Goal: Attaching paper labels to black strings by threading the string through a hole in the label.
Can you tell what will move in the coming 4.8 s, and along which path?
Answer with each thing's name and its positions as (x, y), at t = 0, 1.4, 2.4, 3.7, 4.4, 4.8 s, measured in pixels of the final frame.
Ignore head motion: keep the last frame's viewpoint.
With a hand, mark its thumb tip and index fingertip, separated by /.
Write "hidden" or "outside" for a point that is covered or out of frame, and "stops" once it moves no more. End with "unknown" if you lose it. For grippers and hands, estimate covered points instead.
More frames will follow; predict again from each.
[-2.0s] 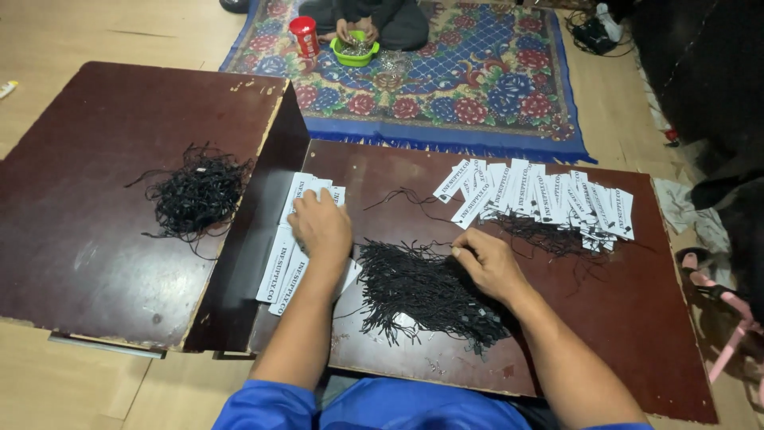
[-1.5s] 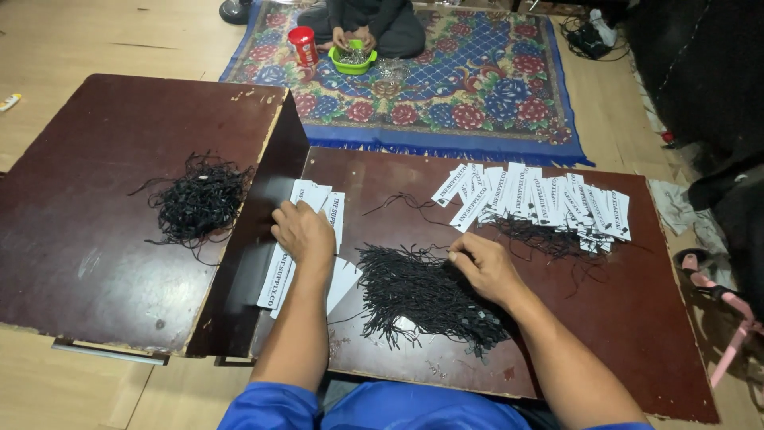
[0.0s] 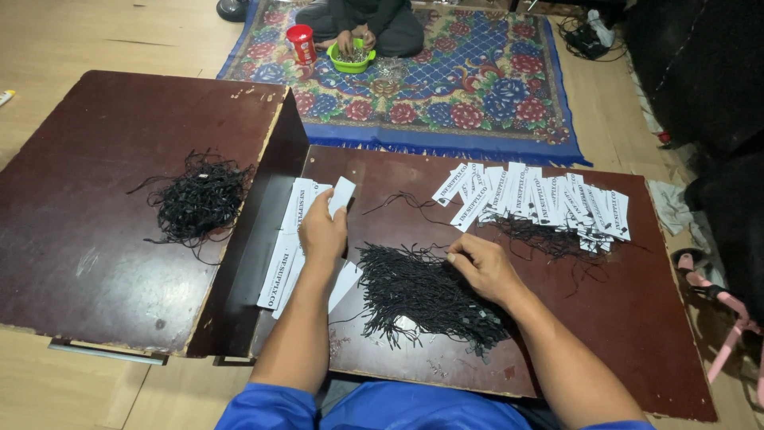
white printed paper label: (338, 201) (440, 242) (436, 250) (443, 258) (438, 267) (436, 275)
thin black string: (442, 248) (459, 247) (455, 241) (461, 240) (454, 245) (451, 248)
left hand: (343, 211)/(331, 195) (423, 235)/(437, 232) (441, 235)/(447, 222) (444, 245)/(456, 230) (442, 243)/(453, 242) (447, 246)/(448, 250)
right hand: (451, 256)/(452, 257) (454, 249)/(455, 249) (462, 241)/(459, 239) (461, 238)/(462, 242) (454, 246)/(458, 249) (451, 252)/(456, 254)

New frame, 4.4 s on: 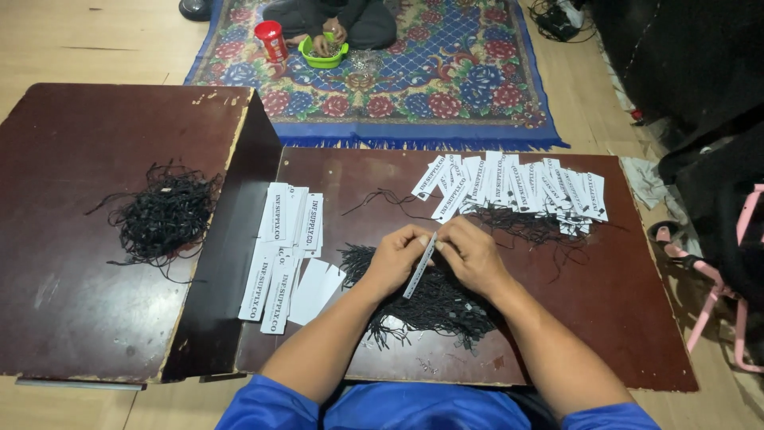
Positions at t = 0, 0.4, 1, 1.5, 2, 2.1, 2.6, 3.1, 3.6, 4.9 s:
white printed paper label: (420, 265) (419, 273) (429, 279) (430, 279) (431, 277) (430, 277) (430, 277) (426, 280) (425, 282) (411, 257)

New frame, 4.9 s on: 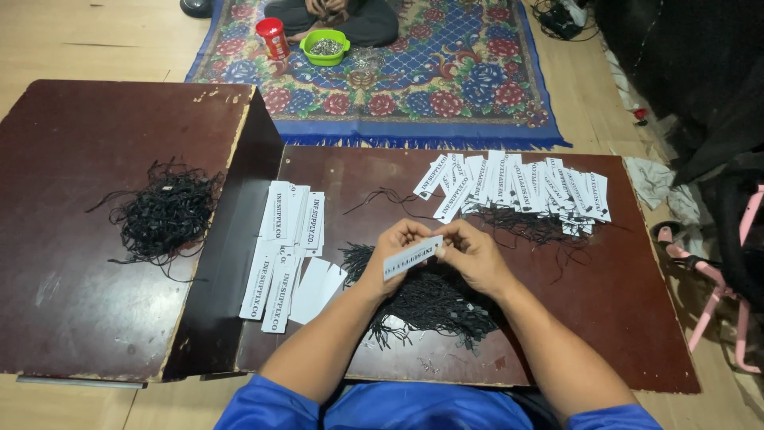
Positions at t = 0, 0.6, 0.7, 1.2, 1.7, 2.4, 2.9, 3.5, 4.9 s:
white printed paper label: (413, 257) (415, 266) (415, 266) (416, 265) (414, 259) (442, 206) (445, 202) (455, 192) (465, 217)
thin black string: (441, 244) (441, 246) (441, 246) (442, 245) (443, 245) (434, 231) (433, 235) (433, 230) (440, 247)
left hand: (427, 237)/(429, 232) (431, 245)/(428, 248) (431, 246)/(433, 245) (435, 255)/(429, 253) (430, 257)/(424, 256) (408, 226)/(406, 236) (399, 220)/(399, 230) (392, 213)/(394, 223) (418, 236)/(416, 250)
right hand: (436, 252)/(435, 236) (438, 256)/(439, 242) (438, 256)/(440, 244) (439, 254)/(438, 242) (440, 255)/(440, 244) (457, 227)/(462, 223) (465, 219)/(467, 220) (469, 214)/(475, 212) (463, 235)/(435, 215)

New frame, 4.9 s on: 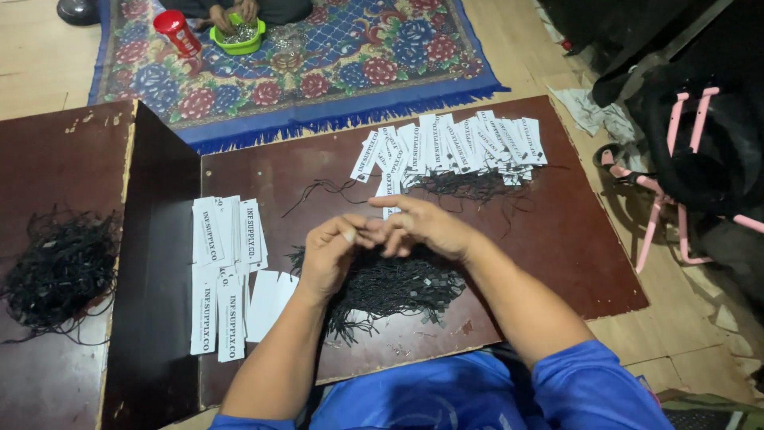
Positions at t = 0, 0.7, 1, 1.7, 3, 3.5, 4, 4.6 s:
white printed paper label: (392, 201) (491, 122) (525, 114) (487, 141) stops
thin black string: (380, 234) (488, 174) (489, 177) (491, 185) hidden hidden hidden hidden
thin black string: hidden (384, 228) (383, 227) (378, 227) (383, 223) (388, 218) (373, 208) (371, 202)
left hand: (354, 228)/(356, 243) (379, 243)/(378, 245) (376, 238)/(376, 240) (362, 229)/(364, 230) (357, 228)/(359, 218) (375, 233)/(373, 233) (335, 211)/(338, 214) (314, 208)/(319, 209)
right hand: (398, 218)/(370, 201) (488, 152)/(503, 125) (540, 139)/(534, 129) (460, 178)/(455, 171) (410, 226)/(416, 221) (405, 209)/(399, 206) (421, 207)/(415, 206) (435, 192)/(427, 190)

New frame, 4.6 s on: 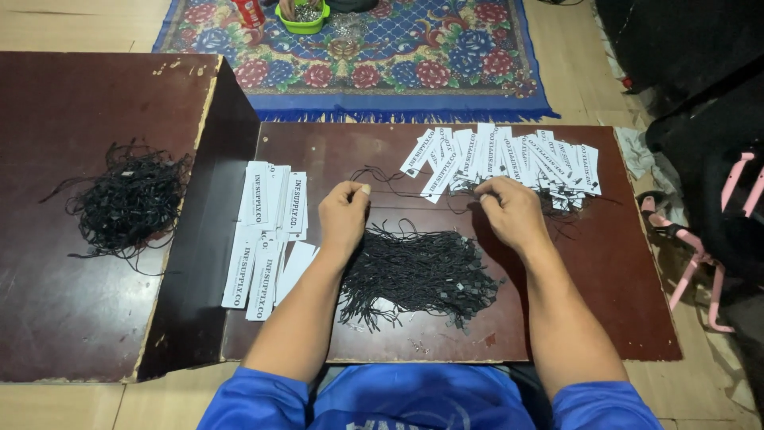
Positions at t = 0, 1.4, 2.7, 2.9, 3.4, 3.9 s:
thin black string: (420, 195) (423, 224) stops
white printed paper label: (255, 192) (255, 192) (260, 186) (261, 184) (260, 179) (355, 178)
left hand: (364, 190)/(368, 192) (420, 224)/(414, 233) (270, 207)/(262, 203) (268, 207)/(259, 199) (258, 198)/(255, 196) (353, 190)/(348, 174)
right hand: (486, 198)/(477, 195) (424, 227)/(423, 228) (430, 217)/(430, 218) stops

